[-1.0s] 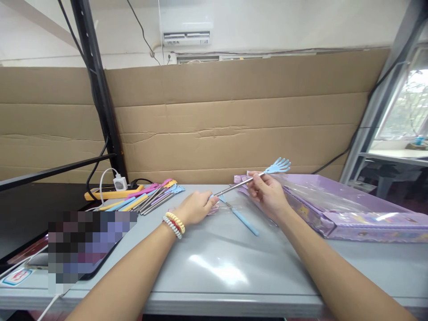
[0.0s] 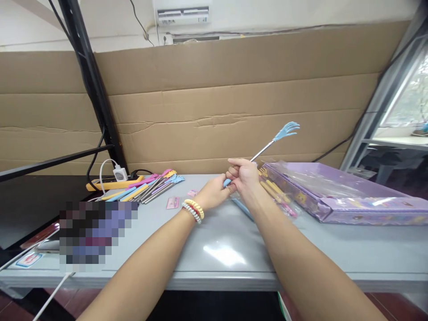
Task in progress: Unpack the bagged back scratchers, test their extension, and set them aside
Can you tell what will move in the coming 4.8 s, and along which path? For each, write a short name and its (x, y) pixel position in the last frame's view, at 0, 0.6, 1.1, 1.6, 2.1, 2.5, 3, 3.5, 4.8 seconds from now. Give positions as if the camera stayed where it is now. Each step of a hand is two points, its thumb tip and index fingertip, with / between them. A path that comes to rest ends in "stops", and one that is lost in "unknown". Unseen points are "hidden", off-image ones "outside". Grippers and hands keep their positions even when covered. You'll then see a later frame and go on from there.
telescopic back scratcher with blue claw: (259, 152) (271, 157) (278, 154) (290, 159) (231, 168) (230, 166) (229, 163) stops
light blue handle grip: (227, 183) (221, 183) (216, 179) (211, 175) (207, 171) (203, 170) (201, 164) (206, 171) (208, 185)
left hand: (238, 185)/(234, 182) (243, 188)/(223, 195) (227, 182)/(207, 198) (196, 177)/(191, 187) (209, 173)/(211, 168) (211, 173)/(210, 171) (204, 179)/(216, 177) (210, 172)/(212, 166) (210, 187)/(211, 190)
right hand: (228, 159)/(245, 167) (244, 155)/(258, 165) (267, 146)/(268, 165) (297, 147)/(279, 165) (234, 152)/(228, 172) (232, 151)/(226, 172) (225, 152)/(223, 172) (223, 154)/(223, 173) (220, 156)/(221, 173)

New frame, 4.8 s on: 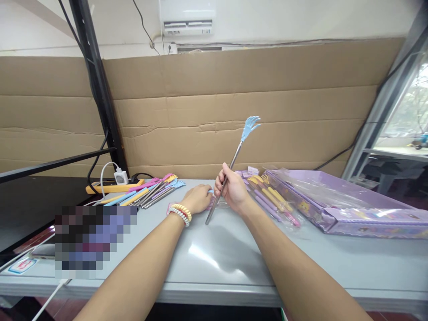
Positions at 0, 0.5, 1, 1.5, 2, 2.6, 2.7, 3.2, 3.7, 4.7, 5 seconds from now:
telescopic back scratcher with blue claw: (231, 168) (230, 168) (231, 170) (254, 162) (234, 177) (213, 176) (213, 177) (214, 180) stops
left hand: (211, 193)/(212, 196) (210, 199)/(210, 201) (211, 195)/(211, 195) (227, 192)/(223, 200) (208, 178)/(199, 195) (176, 173)/(180, 181) (176, 173)/(180, 182) (193, 174)/(194, 184) (194, 178)/(194, 190) (200, 177)/(197, 191) (201, 177)/(197, 192)
right hand: (223, 162)/(223, 179) (223, 162)/(223, 179) (226, 161)/(225, 178) (247, 159)/(237, 177) (268, 157)/(260, 166) (274, 159)/(261, 164) (271, 160)/(261, 166) (244, 163)/(238, 168) (225, 174)/(231, 174) stops

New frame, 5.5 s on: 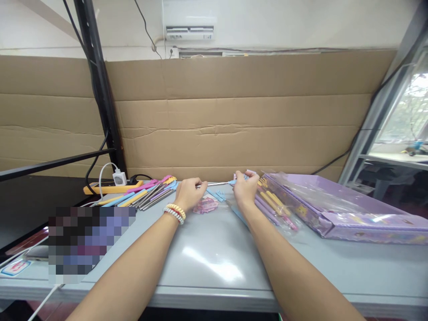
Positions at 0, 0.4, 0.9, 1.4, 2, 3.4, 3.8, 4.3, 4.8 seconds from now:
telescopic back scratcher with blue claw: (217, 184) (213, 181) (223, 182) (224, 175) (227, 175) (158, 176) (155, 184) hidden hidden
clear plastic sleeve bag: (217, 208) (217, 208) (217, 208) (217, 208) (217, 208) (217, 208) (217, 208) (208, 206) (207, 206)
left hand: (205, 182)/(201, 192) (197, 176)/(197, 183) (213, 186)/(210, 195) (219, 189)/(220, 193) (224, 196)/(220, 203) (161, 181)/(154, 183) (155, 186)/(149, 187) (190, 184)/(186, 180) (206, 197)/(203, 205)
right hand: (237, 172)/(245, 172) (231, 176)/(238, 173) (230, 176)/(243, 167) (219, 173)/(222, 179) (222, 176)/(220, 179) (202, 196)/(202, 196) (200, 203)/(201, 206) (205, 202)/(205, 198) (201, 209)/(206, 202)

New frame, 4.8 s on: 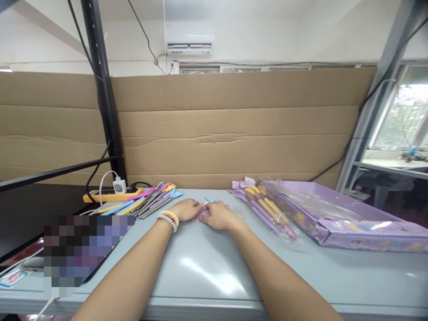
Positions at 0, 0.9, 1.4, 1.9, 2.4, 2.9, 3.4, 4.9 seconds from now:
clear plastic sleeve bag: (206, 214) (203, 205) (207, 195) (209, 194) (211, 185) (207, 195) (221, 238) (181, 264)
small pink label card: hidden hidden (185, 220) (188, 218) (195, 171) (193, 183) (188, 185) (202, 203)
left hand: (205, 204)/(202, 213) (183, 177)/(184, 183) (202, 190)/(201, 197) (204, 198)/(202, 188) (188, 174)/(198, 178) (203, 185)/(203, 182) (193, 183)/(196, 185) (211, 198)/(206, 202)
right hand: (200, 217)/(205, 210) (214, 207)/(208, 208) (216, 192)/(207, 191) (214, 193)/(211, 185) (216, 186)/(210, 182) (212, 195)/(206, 185) (195, 201)/(191, 194) (206, 193)/(205, 189)

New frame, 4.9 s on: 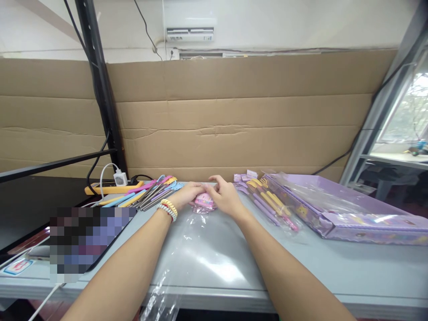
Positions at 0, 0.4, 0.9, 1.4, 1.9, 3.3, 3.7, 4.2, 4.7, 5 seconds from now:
clear plastic sleeve bag: (182, 254) (183, 254) (181, 252) (183, 248) (184, 247) (194, 248) (188, 246) (186, 248) stops
small pink label card: (203, 195) (202, 198) (205, 195) (209, 189) (209, 189) (209, 189) (208, 189) (208, 190) (207, 197) (206, 197)
left hand: (212, 191)/(207, 194) (210, 188)/(205, 194) (211, 184)/(205, 193) (215, 191)/(209, 199) (215, 193)/(207, 200) (214, 193)/(202, 200) (213, 194)/(201, 199) (213, 197)/(206, 201) (208, 204)/(201, 206) (208, 206)/(200, 207)
right hand: (207, 186)/(207, 182) (206, 193)/(208, 195) (210, 188)/(215, 197) (215, 181)/(216, 190) (215, 181)/(218, 190) (214, 184)/(215, 188) (213, 184)/(214, 189) (212, 185)/(213, 192) (213, 192)/(215, 200) (214, 195)/(215, 202)

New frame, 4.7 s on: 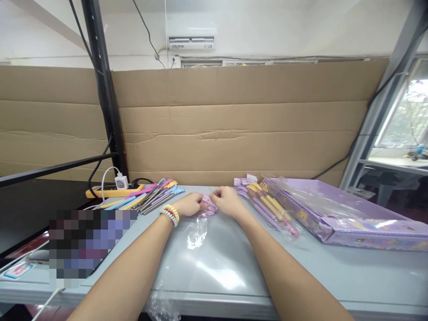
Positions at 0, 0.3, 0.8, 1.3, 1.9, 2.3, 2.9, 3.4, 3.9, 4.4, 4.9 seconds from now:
clear plastic sleeve bag: (186, 254) (186, 254) (182, 256) (182, 257) (182, 257) (182, 256) (185, 257) (207, 251) (210, 253) (214, 261) (196, 229)
small pink label card: (207, 201) (206, 201) (205, 204) (206, 205) (206, 206) (207, 205) (229, 166) (263, 166) (226, 194) (212, 207) hidden
left hand: (208, 208)/(201, 210) (208, 210)/(200, 212) (203, 208)/(199, 211) (202, 208)/(199, 212) (202, 208)/(199, 211) (202, 208)/(199, 212) (202, 205)/(200, 210) (204, 196)/(202, 203) (205, 195)/(203, 202) (210, 194)/(208, 200) (216, 197)/(208, 207)
right hand: (213, 196)/(215, 205) (214, 199)/(216, 206) (213, 200)/(209, 205) (215, 203)/(210, 207) (213, 203)/(208, 207) (214, 202)/(212, 206) (237, 168)/(235, 166) (265, 174)/(266, 171) (234, 197)/(228, 194) (219, 195)/(220, 197) (221, 194)/(222, 199)

